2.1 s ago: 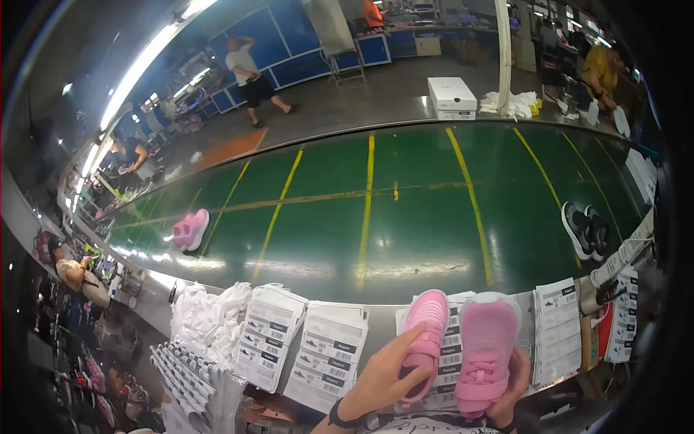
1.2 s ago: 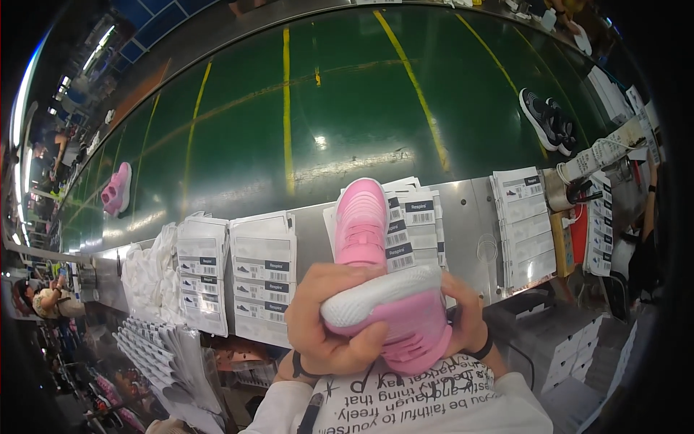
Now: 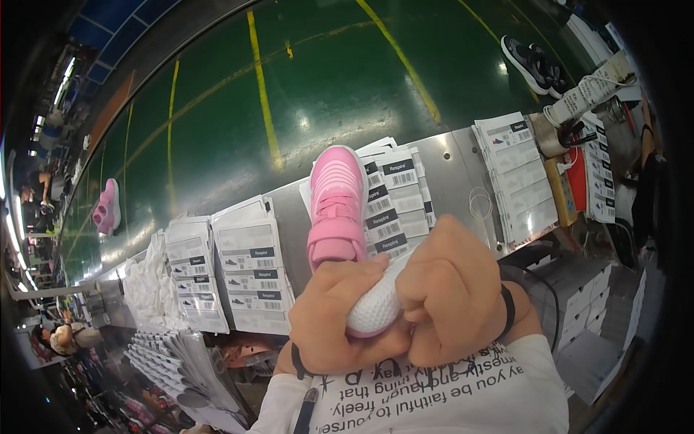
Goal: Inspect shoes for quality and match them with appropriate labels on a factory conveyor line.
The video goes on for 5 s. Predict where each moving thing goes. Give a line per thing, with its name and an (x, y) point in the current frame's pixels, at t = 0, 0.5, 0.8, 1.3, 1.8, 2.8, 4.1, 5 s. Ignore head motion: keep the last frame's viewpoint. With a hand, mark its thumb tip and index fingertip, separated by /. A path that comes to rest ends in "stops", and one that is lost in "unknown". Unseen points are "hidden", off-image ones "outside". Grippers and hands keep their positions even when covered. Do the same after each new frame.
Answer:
pink sneaker (left foot): (337, 212) (337, 212) (337, 212) (337, 212) (338, 221) (343, 240) (335, 197) (331, 202)
pink sneaker (right foot): (382, 302) (394, 296) (389, 301) (405, 261) (402, 189) (394, 217) (378, 183) (421, 186)
left hand: (413, 310)/(372, 266) (407, 310)/(370, 271) (392, 323)/(353, 277) (375, 257)/(343, 207) (344, 279)/(320, 229) (348, 232)/(343, 212) (342, 243)/(340, 221) (313, 249)/(296, 202)
right hand: (402, 296)/(413, 285) (441, 285)/(474, 254) (423, 295)/(413, 242) (420, 314)/(418, 196) (417, 269)/(429, 195) (412, 206)/(404, 192) (410, 227)/(407, 204) (476, 220)/(471, 174)

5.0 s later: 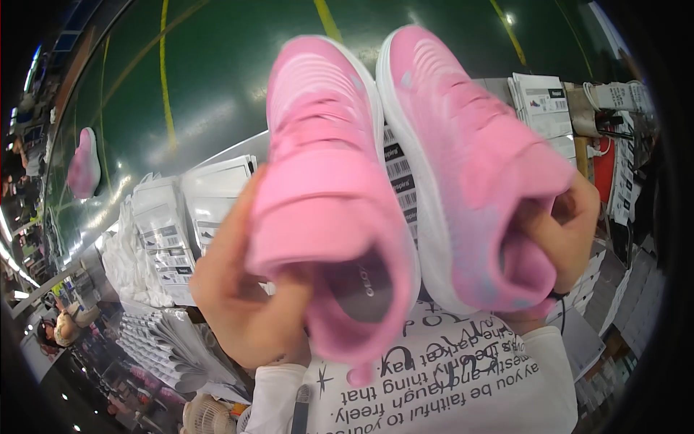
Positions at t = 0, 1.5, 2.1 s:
pink sneaker (left foot): (331, 201) (312, 14) (312, 14)
pink sneaker (right foot): (472, 174) (406, 4) (406, 4)
sheaf of barcode label sheets: (399, 184) (363, 198) (381, 205)
left hand: (301, 254)/(271, 180) (303, 163)/(286, 151) (325, 167)/(338, 166)
right hand: (518, 214)/(516, 149) (403, 168)/(410, 151) (441, 188)/(457, 158)

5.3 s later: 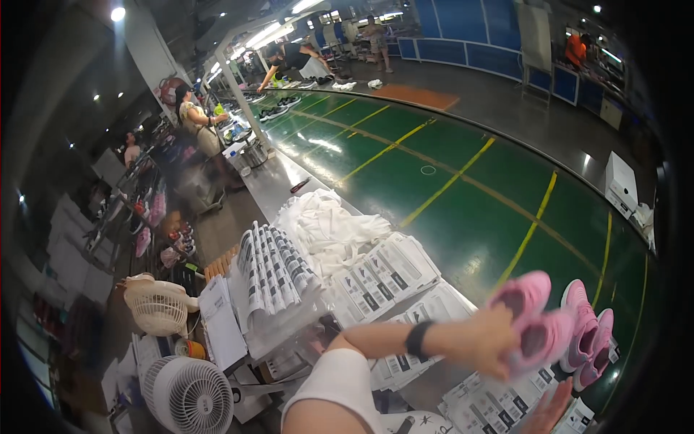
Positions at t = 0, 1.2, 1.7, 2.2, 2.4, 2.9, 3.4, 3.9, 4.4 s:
pink sneaker (left foot): (518, 304) (506, 390) (502, 395) (499, 392) (503, 394) (552, 407) (554, 392) (564, 376) hidden
pink sneaker (right foot): (542, 340) (519, 413) (523, 408) (520, 405) (520, 408) (497, 427) outside (486, 415) (552, 294)
left hand: (497, 371)/(498, 349) (481, 399)/(506, 374) (488, 400)/(512, 377) (491, 407)/(508, 391) (493, 411)/(509, 395) (516, 394)/(526, 387) (545, 371)/(544, 369) (549, 348)/(555, 343) (520, 359)/(530, 340)
right hand: (544, 410)/(559, 390) (506, 432)/(533, 415) (508, 430)/(536, 414) (513, 427)/(530, 414) (514, 428)/(531, 416) (536, 415)/(543, 409) (558, 383)/(553, 385) (566, 367)/(567, 367) (538, 388)/(554, 377)

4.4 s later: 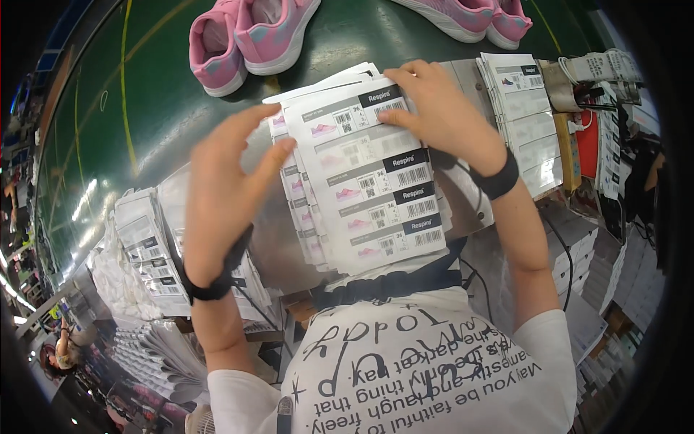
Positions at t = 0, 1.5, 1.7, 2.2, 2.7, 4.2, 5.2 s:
sheaf of barcode label sheets: (369, 179) (378, 123) (427, 131) (460, 64) (561, 87) (343, 161) (431, 129)
left hand: (284, 143)/(267, 107) (349, 205)/(327, 111) (396, 188)/(399, 150) (457, 185)/(454, 139) (456, 73)/(439, 52) (305, 182)/(286, 165) outside
right hand: (390, 111)/(394, 75) (573, 265)/(593, 236) (603, 197)/(619, 151) (605, 171)/(651, 175) (588, 264)/(612, 230) (451, 182)/(513, 130) (444, 180)/(514, 131)

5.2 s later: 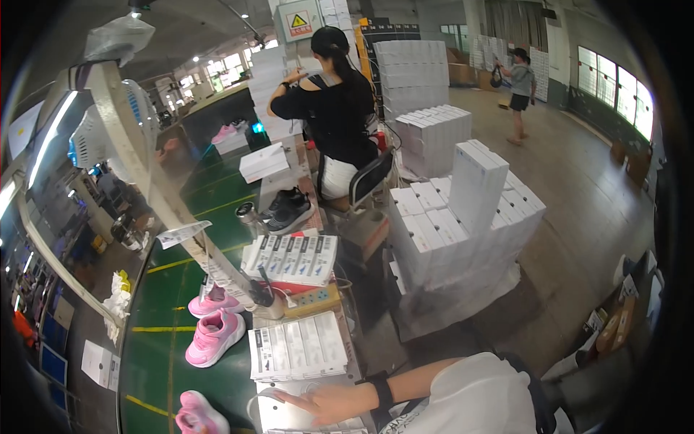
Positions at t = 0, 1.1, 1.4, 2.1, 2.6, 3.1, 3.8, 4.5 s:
pink sneaker (left foot): (189, 423) hidden hidden outside outside outside outside outside
pink sneaker (right foot): (205, 412) outside outside outside outside outside outside outside
sheaf of barcode label sheets: (298, 412) hidden hidden outside stops
barcode label strip: (258, 401) outside outside outside outside outside outside outside
left hand: (205, 432)/(201, 426) outside outside outside outside outside outside unknown
right hand: (318, 424)/(280, 392) outside outside outside outside outside outside outside/(132, 422)

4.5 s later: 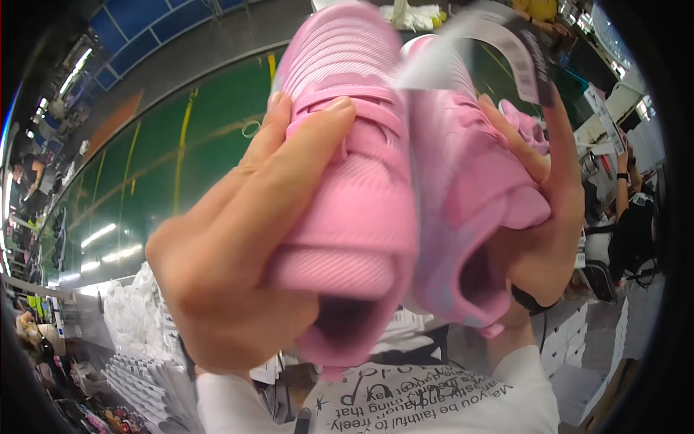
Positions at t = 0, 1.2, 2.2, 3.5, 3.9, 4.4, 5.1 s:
pink sneaker (left foot): (345, 184) (361, 159) (390, 153) stops
pink sneaker (right foot): (466, 190) (401, 154) (427, 144) stops
barcode label strip: (483, 38) (440, 83) (417, 128) (458, 105) stops
left hand: (311, 206)/(318, 115) (358, 200)/(353, 178) (360, 238)/(359, 213) (397, 228)/(415, 236) stops
right hand: (479, 201)/(532, 81) (419, 161)/(438, 124) (416, 141)/(435, 142) (445, 308)/(453, 283) (447, 305)/(455, 284) (438, 298)/(446, 285) (435, 293)/(447, 279)

